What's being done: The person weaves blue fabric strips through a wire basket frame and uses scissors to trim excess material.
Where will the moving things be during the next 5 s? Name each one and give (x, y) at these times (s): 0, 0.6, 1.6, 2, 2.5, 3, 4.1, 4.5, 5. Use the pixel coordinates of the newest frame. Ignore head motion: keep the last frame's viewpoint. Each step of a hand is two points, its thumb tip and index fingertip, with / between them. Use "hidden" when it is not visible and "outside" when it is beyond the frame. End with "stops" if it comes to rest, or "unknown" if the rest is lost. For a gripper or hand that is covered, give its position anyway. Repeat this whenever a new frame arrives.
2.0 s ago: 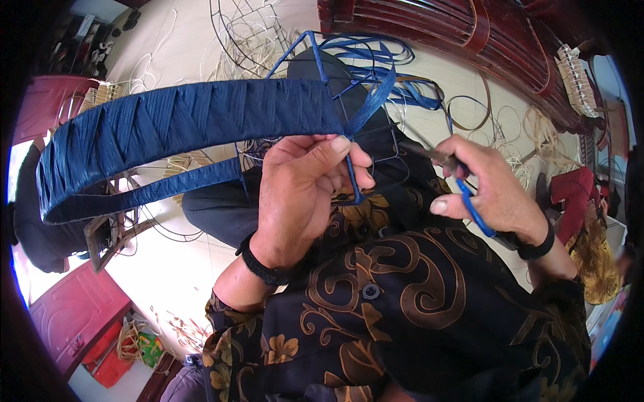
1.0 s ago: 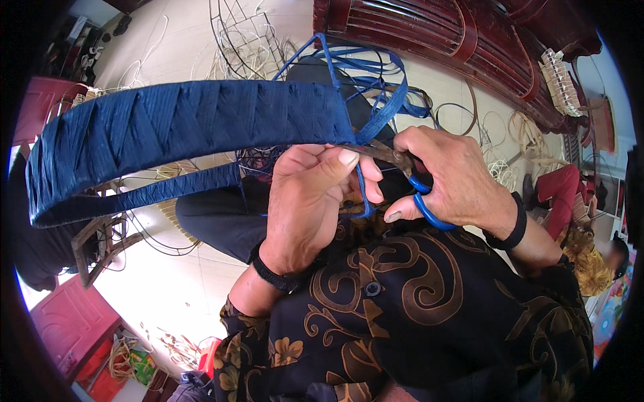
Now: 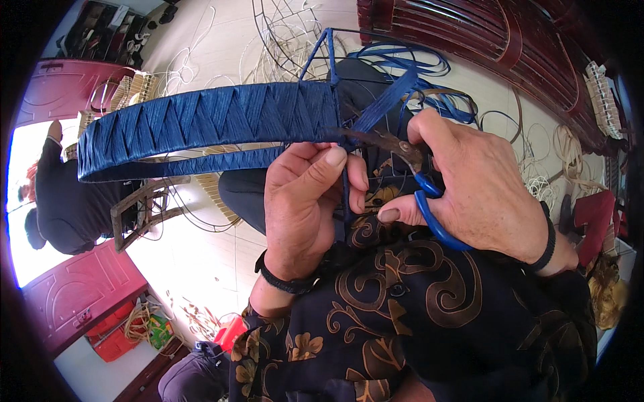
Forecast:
wire basket frame with blue wrapped handle: (277, 126) (304, 117) (303, 121) (308, 121) (306, 118) (301, 113) (305, 116) stops
blue-handled scissors: (418, 168) (457, 186) (494, 98) (498, 145) (459, 189) (442, 181) stops
blue fabric strip: (385, 103) (417, 115) (430, 117) (422, 109) (423, 112) (415, 111) (415, 114) (412, 112) (407, 113)
left hand: (332, 148)/(342, 148) (378, 147)/(385, 146) (375, 152)/(387, 155) (382, 148)/(388, 154) (389, 145)/(395, 151) (387, 143)/(392, 149) (390, 139)/(394, 148) (387, 138)/(393, 144) (384, 139)/(391, 143)
right hand: (399, 215)/(424, 138) (422, 216)/(456, 185) (446, 122)/(459, 57) (479, 153)/(489, 144) (432, 220)/(460, 184) (414, 198)/(441, 178) (415, 199)/(438, 182) stops

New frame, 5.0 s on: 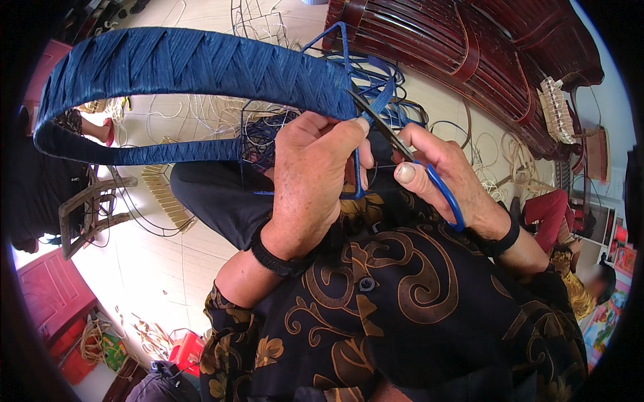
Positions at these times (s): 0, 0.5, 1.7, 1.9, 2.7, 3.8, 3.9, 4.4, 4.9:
blue-handled scissors: (414, 160) (414, 157) (414, 152) (414, 151) (412, 146) (459, 142) (470, 121) (420, 87) (418, 87)
right hand: (389, 175)/(406, 165) (391, 170)/(407, 163) (396, 163)/(405, 165) (399, 162)/(407, 164) (404, 160)/(409, 160) (437, 171)/(440, 141) (433, 146)/(443, 108) (378, 113)/(385, 71) (385, 112)/(388, 67)

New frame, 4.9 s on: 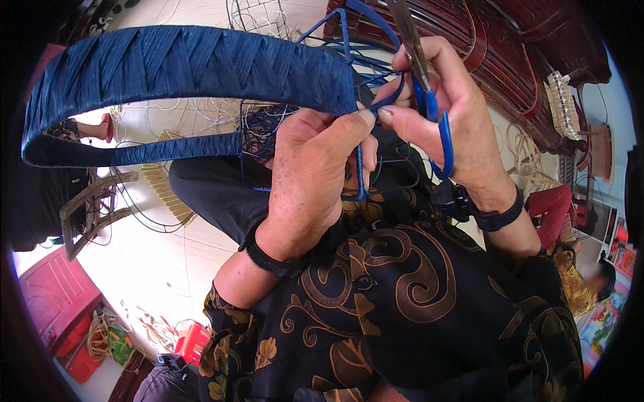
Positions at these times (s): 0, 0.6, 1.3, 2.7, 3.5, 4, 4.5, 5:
wire basket frame with blue wrapped handle: (280, 88) (282, 86) (281, 88) (279, 85) (274, 82) (264, 85) (265, 84) (272, 74)
blue-handled scissors: (426, 85) (414, 102) (460, 70) (448, 59) (452, 65) (500, 36) (514, 43) (441, 167)
blue fabric strip: (394, 94) (396, 101) (395, 90) (391, 76) (379, 80) (413, 83) (403, 79) (397, 83)
left hand: (362, 110)/(377, 132) (363, 113)/(374, 128) (360, 111)/(366, 119) (344, 104)/(352, 119) (345, 103)/(351, 117) (347, 106)/(354, 122) (354, 108)/(359, 122) (362, 106)/(368, 123)
right hand: (389, 111)/(393, 62) (393, 111)/(399, 72) (439, 66)/(457, 45) (427, 54)/(444, 24) (410, 84)/(418, 29) (466, 63)/(464, 20) (484, 50)/(482, 35) (419, 195)/(437, 167)

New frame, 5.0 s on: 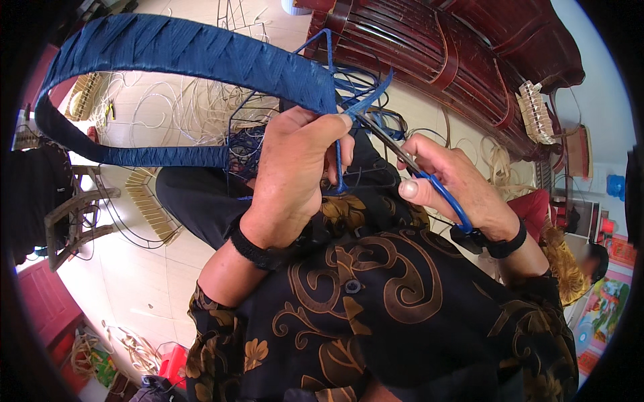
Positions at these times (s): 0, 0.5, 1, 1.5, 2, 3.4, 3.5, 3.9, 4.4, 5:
blue-handled scissors: (415, 169) (396, 161) (389, 157) (387, 156) (388, 159) (387, 157) (386, 157) (386, 157) (425, 173) (397, 103)
blue fabric strip: (373, 96) (377, 99) (378, 100) (372, 108) (376, 106) (373, 104) (373, 104) (372, 104) (368, 103) (365, 107)
left hand: (344, 117)/(349, 132) (349, 125)/(356, 136) (349, 126)/(355, 138) (346, 127)/(355, 137) (348, 130)/(355, 141) (345, 126)/(353, 134) (345, 126)/(352, 134) (345, 125)/(355, 137) (342, 115)/(345, 142) (344, 121)/(349, 136)
right hand: (396, 192)/(411, 171) (371, 176)/(392, 165) (359, 171)/(388, 160) (357, 172)/(388, 160) (359, 174)/(386, 163) (356, 175)/(383, 158) (356, 174)/(382, 158) (356, 176)/(381, 158) (400, 192)/(416, 162) (368, 132)/(372, 90)

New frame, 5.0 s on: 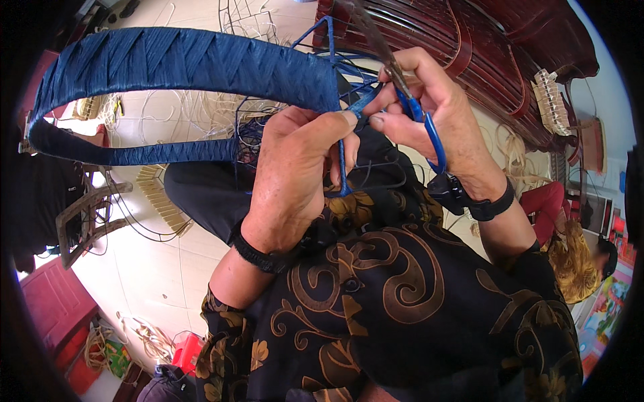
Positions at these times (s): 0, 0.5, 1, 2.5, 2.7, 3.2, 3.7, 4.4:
wire basket frame with blue wrapped handle: (274, 88) (276, 85) (268, 84) (265, 90) (268, 90) (279, 87) (277, 68) (219, 103)
blue-handled scissors: (404, 90) (404, 87) (395, 73) (512, 85) (527, 104) (451, 85) (416, 26) (315, 76)
blue fabric strip: (369, 96) (369, 94) (369, 90) (360, 94) (361, 87) (363, 85) (339, 81) (293, 94)
left hand: (347, 112)/(353, 128) (347, 108)/(356, 124) (346, 107)/(352, 123) (337, 111)/(340, 115) (332, 109)/(337, 112) (325, 119)/(334, 124) (309, 105)/(313, 115) (269, 123)/(273, 124)
right hand: (373, 122)/(377, 77) (371, 116)/(381, 69) (362, 107)/(368, 55) (499, 80)/(515, 71) (518, 101)/(531, 97) (438, 91)/(448, 81) (419, 32)/(422, 24) (322, 84)/(316, 76)

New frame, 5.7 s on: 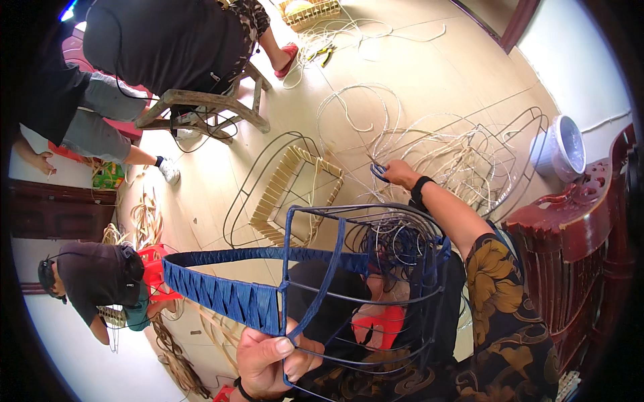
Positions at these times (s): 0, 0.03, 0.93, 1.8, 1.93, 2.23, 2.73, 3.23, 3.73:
wire basket frame with blue wrapped handle: (307, 286) (305, 286) (337, 344) outside outside outside outside outside outside
blue-handled scissors: (377, 168) (372, 164) (319, 116) stops
blue fabric strip: (328, 279) (326, 277) (395, 344) outside outside outside outside outside hidden
left hand: (282, 341)/(291, 351) (280, 338)/(290, 348) (348, 357)/(338, 379) outside outside outside outside outside outside
right hand: (379, 174)/(384, 174) (373, 170)/(378, 171) (477, 336)/(475, 317) outside outside outside outside outside outside

